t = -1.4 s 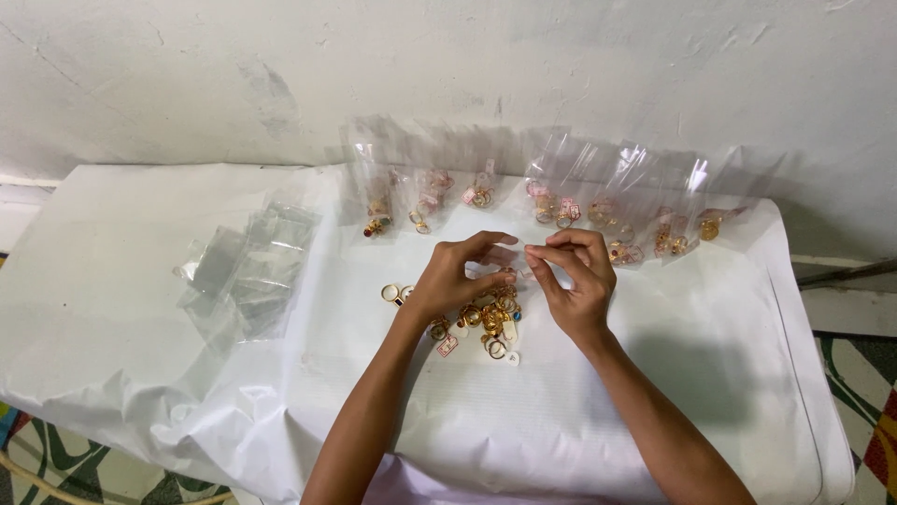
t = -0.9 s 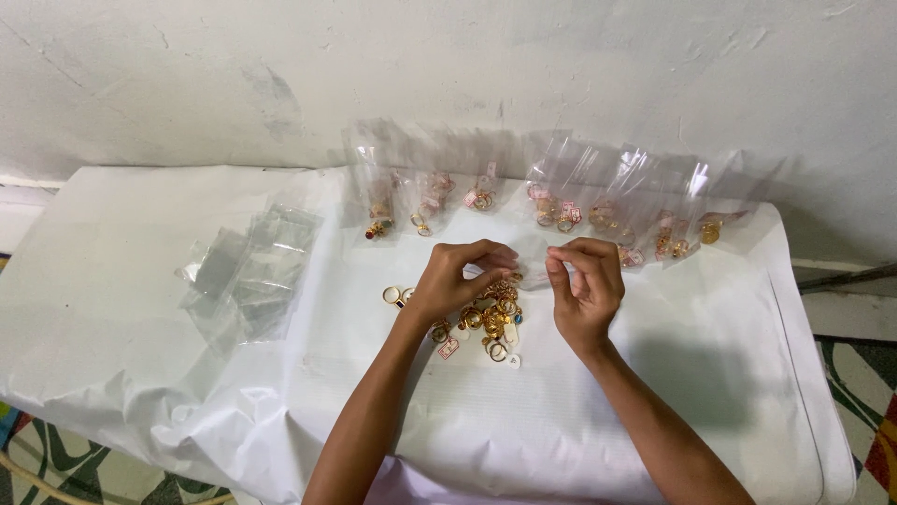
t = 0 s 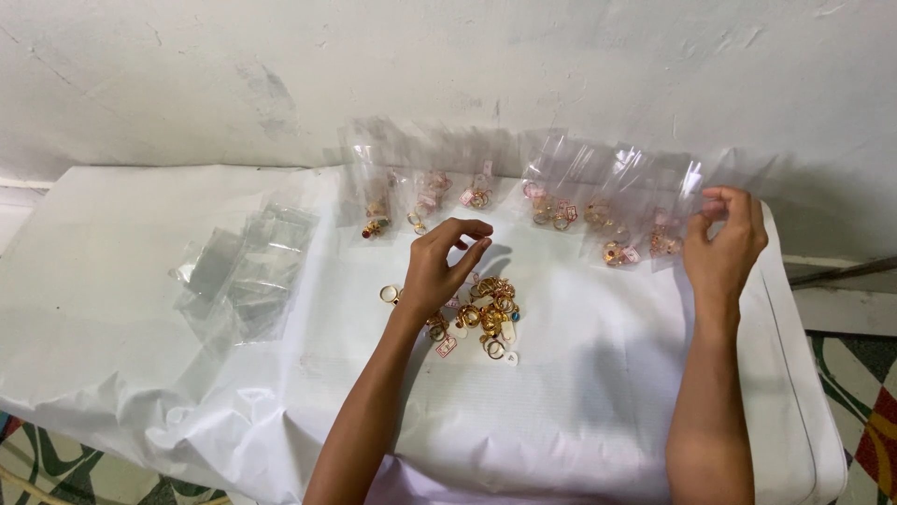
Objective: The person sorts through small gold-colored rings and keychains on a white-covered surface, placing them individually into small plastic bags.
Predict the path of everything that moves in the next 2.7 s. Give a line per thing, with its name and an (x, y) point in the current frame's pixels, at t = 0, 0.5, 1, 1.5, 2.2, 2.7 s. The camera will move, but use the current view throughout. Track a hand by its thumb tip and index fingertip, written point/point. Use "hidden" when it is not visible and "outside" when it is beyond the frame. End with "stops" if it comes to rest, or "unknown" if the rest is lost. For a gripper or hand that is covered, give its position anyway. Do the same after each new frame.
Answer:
empty clear plastic bag: (278, 238) (278, 238) (281, 230) (274, 215) (483, 247) (500, 264)
small gold ring: hidden hidden (482, 282) (515, 264) (515, 260) (516, 256)
left hand: (487, 243)/(488, 232) (318, 201)/(314, 185) (332, 245)/(301, 219) (269, 207)/(225, 207) (489, 241)/(484, 233) (516, 268)/(512, 257)
right hand: (710, 222)/(709, 196) (706, 207)/(710, 186) (495, 288)/(485, 282) (517, 263)/(509, 255) (522, 255)/(516, 246) (520, 264)/(523, 250)

